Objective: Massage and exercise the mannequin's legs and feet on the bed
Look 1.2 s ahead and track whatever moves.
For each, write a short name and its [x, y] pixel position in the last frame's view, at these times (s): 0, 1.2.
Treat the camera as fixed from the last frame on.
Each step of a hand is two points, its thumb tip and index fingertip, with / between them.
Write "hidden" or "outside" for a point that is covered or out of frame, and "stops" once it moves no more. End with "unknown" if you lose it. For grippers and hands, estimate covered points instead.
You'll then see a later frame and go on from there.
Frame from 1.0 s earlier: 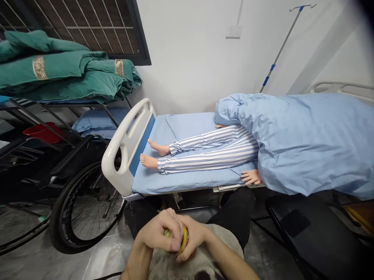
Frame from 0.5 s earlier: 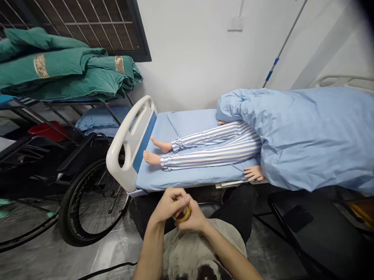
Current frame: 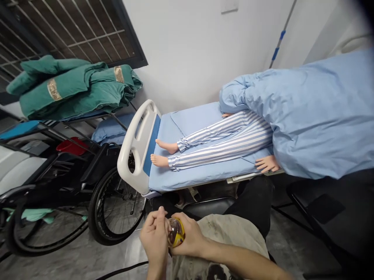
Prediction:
small round yellow and clear container: [175, 232] [183, 221]
left hand: [163, 208]/[165, 218] [179, 220]/[186, 212]
right hand: [172, 249]/[171, 220] [183, 235]/[180, 210]

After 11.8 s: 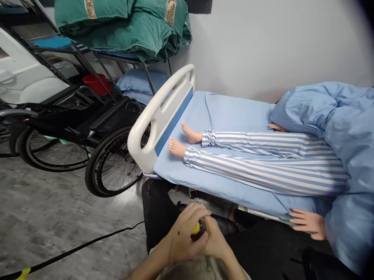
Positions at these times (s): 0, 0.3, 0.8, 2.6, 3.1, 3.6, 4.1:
small round yellow and clear container: [200, 229] [197, 217] [190, 196] hidden hidden hidden hidden
left hand: [203, 233]/[210, 220] [193, 220]/[196, 214] [189, 204]/[190, 200] unknown

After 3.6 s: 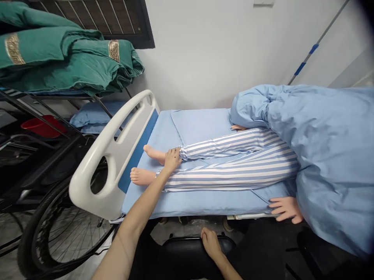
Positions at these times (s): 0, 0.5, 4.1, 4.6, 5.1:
left hand: [180, 158]/[181, 150] [168, 156]/[170, 151] unknown
right hand: [205, 234]/[202, 240] [193, 226]/[192, 227] unknown

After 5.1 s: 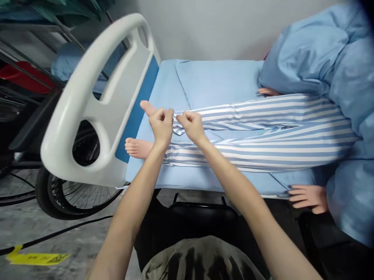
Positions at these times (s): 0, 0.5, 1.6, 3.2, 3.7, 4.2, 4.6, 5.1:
left hand: [173, 105]/[164, 120] [177, 116]/[168, 129] unknown
right hand: [176, 114]/[187, 124] [176, 123]/[181, 133] [212, 86]/[217, 92] unknown

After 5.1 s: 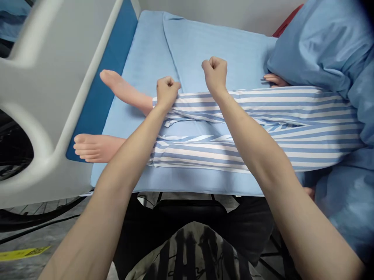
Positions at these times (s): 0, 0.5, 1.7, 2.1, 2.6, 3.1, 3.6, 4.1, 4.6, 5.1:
left hand: [180, 85]/[171, 88] [208, 69]/[196, 79] [261, 78]/[261, 79] [267, 82]/[268, 85] unknown
right hand: [202, 62]/[208, 76] [228, 63]/[230, 79] unknown

